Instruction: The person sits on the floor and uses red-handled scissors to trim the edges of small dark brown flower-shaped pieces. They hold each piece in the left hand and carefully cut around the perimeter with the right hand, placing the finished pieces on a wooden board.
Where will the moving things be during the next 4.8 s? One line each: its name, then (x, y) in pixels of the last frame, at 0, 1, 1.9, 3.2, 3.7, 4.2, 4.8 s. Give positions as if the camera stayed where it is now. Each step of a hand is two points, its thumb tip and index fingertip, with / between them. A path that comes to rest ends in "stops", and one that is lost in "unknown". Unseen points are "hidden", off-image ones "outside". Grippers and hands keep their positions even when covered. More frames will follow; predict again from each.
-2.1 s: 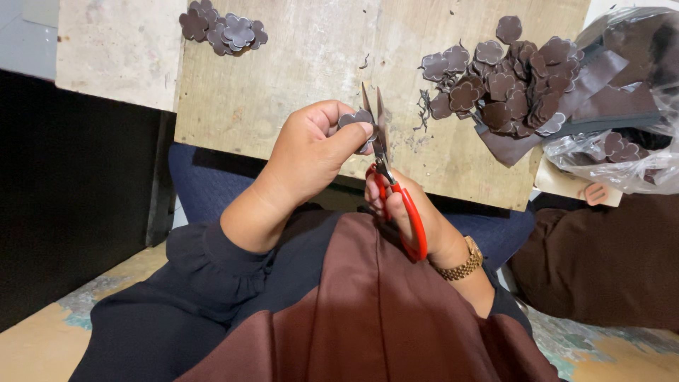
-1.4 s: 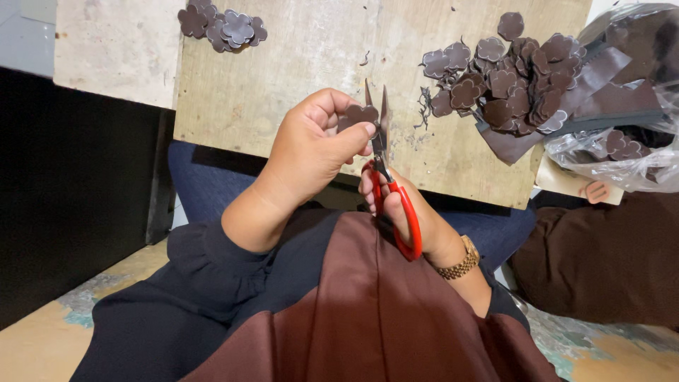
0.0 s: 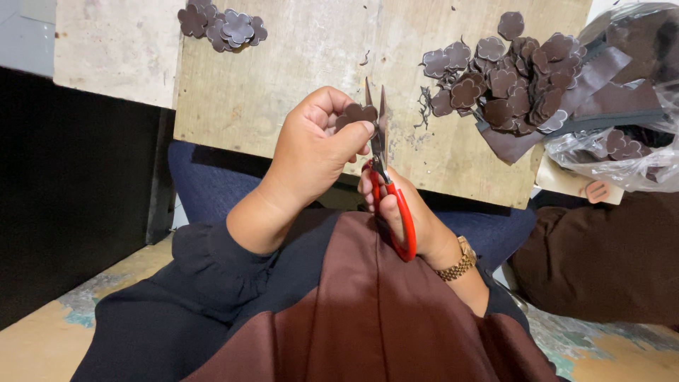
dark brown flower-shaped piece: (358, 118) (363, 115) (357, 109) (361, 118) (364, 126) (367, 125) (376, 134)
left hand: (367, 127)/(360, 118) (372, 126)/(365, 116) (362, 117)/(360, 110) (366, 131)/(356, 110) (369, 139)/(355, 115) (370, 132)/(363, 121) (382, 140)/(378, 136)
right hand: (390, 202)/(358, 183) (393, 201)/(360, 178) (399, 210)/(357, 188) (398, 211)/(367, 199) (399, 216)/(360, 187) (401, 213)/(367, 195) (413, 215)/(365, 179)

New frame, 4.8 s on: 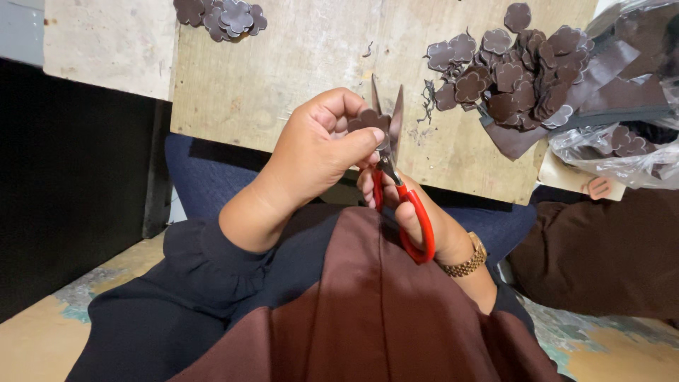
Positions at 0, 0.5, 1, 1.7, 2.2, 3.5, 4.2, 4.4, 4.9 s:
red-handled scissors: (387, 167) (386, 165) (388, 165) (390, 163) (389, 165) (418, 137) (438, 118) stops
dark brown flower-shaped piece: (370, 126) (370, 125) (377, 133) (377, 131) (379, 137) (370, 120) (351, 112) stops
left hand: (376, 133)/(372, 128) (375, 129)/(370, 125) (378, 136)/(375, 136) (380, 132)/(380, 125) (379, 133)/(379, 132) (361, 115)/(375, 89) (355, 127)/(339, 80) (341, 136)/(305, 77) (347, 132)/(340, 111)
right hand: (408, 211)/(359, 174) (409, 209)/(358, 169) (404, 207)/(363, 181) (401, 200)/(363, 169) (404, 212)/(362, 177) (405, 155)/(401, 158) (418, 132)/(441, 130) (420, 130)/(443, 130) (422, 133)/(446, 127)

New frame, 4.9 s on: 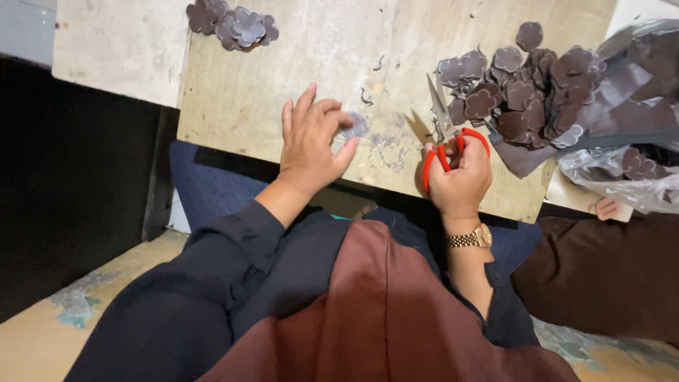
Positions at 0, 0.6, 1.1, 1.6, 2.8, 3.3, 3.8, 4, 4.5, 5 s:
red-handled scissors: (447, 133) (444, 130) (453, 136) (516, 170) (499, 157) (494, 153) (549, 111) (529, 127) (531, 126) (628, 278)
dark brown flower-shaped piece: (354, 125) (325, 96) (227, 59) stops
dark brown flower-shaped piece: hidden hidden hidden hidden hidden (417, 74) (442, 133) (435, 144) (429, 129) (421, 111)
left hand: (354, 144)/(348, 123) (323, 91)/(315, 76) (355, 144)/(311, 50) (448, 148)/(437, 61) (473, 79)/(473, 43) (407, 81)/(402, 64) (417, 127)/(427, 122) (414, 139)/(423, 138) (419, 131)/(417, 117) (407, 114)/(404, 101)
right hand: (429, 147)/(454, 142) (429, 143)/(452, 139) (433, 150)/(458, 147) (495, 155)/(509, 158) (472, 150)/(496, 151) (466, 147)/(484, 149) (497, 133)/(486, 124) (450, 144)/(477, 133) (449, 134)/(473, 132) (555, 272)/(571, 245)

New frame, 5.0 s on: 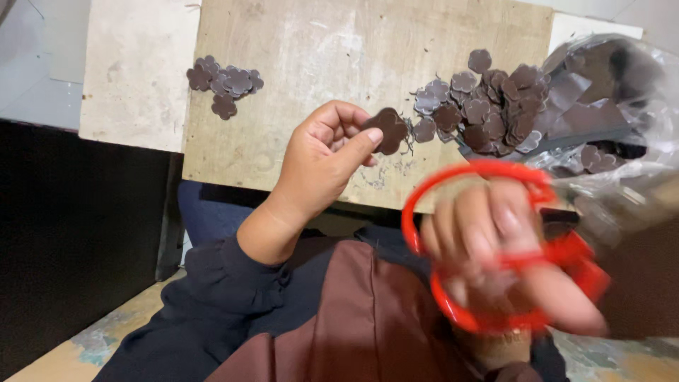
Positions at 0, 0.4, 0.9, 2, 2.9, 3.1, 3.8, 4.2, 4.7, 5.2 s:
red-handled scissors: (552, 244) (509, 198) (474, 161) (398, 172) (389, 176) (384, 176) (386, 178) (390, 174) (392, 170) (388, 166)
dark brown flower-shaped piece: (386, 131) (384, 135) (377, 120) (372, 112) (367, 124) (365, 126) (370, 124) (377, 122) (383, 124) (378, 119)
left hand: (374, 134)/(370, 124) (373, 137)/(367, 129) (362, 123)/(360, 115) (364, 125)/(355, 116) (366, 133)/(364, 125) (365, 132)/(358, 130) (369, 132)/(356, 138) (378, 130)/(362, 139) (385, 131)/(373, 140) (377, 126)/(367, 138)
right hand: (495, 247)/(507, 224) outside (416, 175)/(438, 167) (412, 208)/(379, 173) (399, 213)/(368, 177) (396, 217)/(364, 178) (401, 220)/(362, 180) (398, 217)/(362, 189) (393, 203)/(360, 184) (391, 187)/(362, 192)

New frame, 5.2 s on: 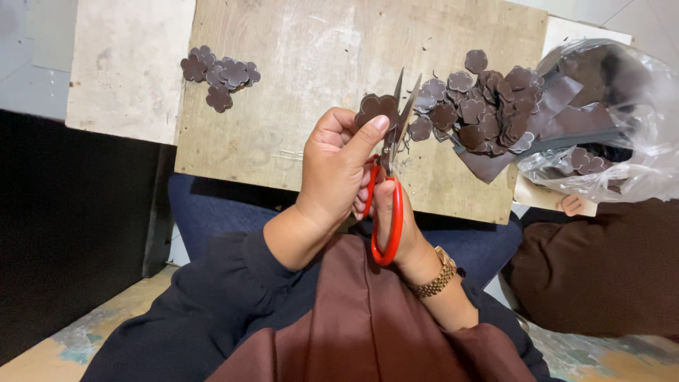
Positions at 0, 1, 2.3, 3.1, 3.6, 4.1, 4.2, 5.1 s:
red-handled scissors: (386, 161) (383, 165) (387, 173) (386, 173) (385, 174) (380, 177) stops
dark brown flower-shaped piece: (378, 114) (368, 115) (372, 123) (374, 122) (371, 122) (366, 125) (365, 127) (364, 132)
left hand: (377, 120)/(366, 132) (370, 123)/(363, 122) (370, 133)/(362, 132) (374, 131)/(363, 134) (372, 130)/(365, 132) (366, 132)/(360, 130) (365, 134)/(359, 133) (362, 138)/(356, 138)
right hand: (389, 182)/(359, 187) (390, 188)/(367, 194) (397, 193)/(372, 198) (394, 198)/(366, 191) (392, 193)/(373, 201) (392, 200)/(372, 205) (388, 200)/(365, 203) (388, 201)/(366, 207)

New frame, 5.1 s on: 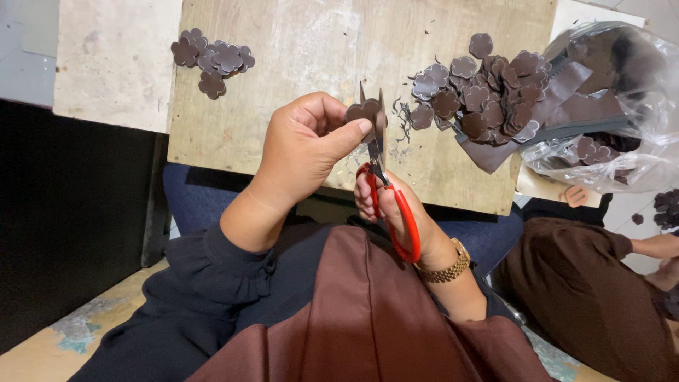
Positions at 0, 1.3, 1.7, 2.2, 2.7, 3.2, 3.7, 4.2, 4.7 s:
dark brown flower-shaped piece: (364, 119) (366, 126) (367, 128) (366, 129) (369, 133) (375, 136) (369, 136) (376, 140) (377, 143)
left hand: (362, 125)/(355, 125) (365, 132)/(357, 133) (366, 133)/(358, 136) (367, 135)/(361, 133) (369, 139)/(368, 136) (373, 139)/(374, 144) (370, 141)/(373, 139) (374, 144)/(375, 149) (376, 142)/(376, 146)
right hand: (388, 191)/(366, 197) (392, 203)/(353, 188) (392, 205)/(352, 180) (394, 207)/(351, 186) (400, 207)/(355, 178) (408, 210)/(356, 189) (401, 208)/(356, 179) (407, 210)/(358, 195) (403, 201)/(360, 186)

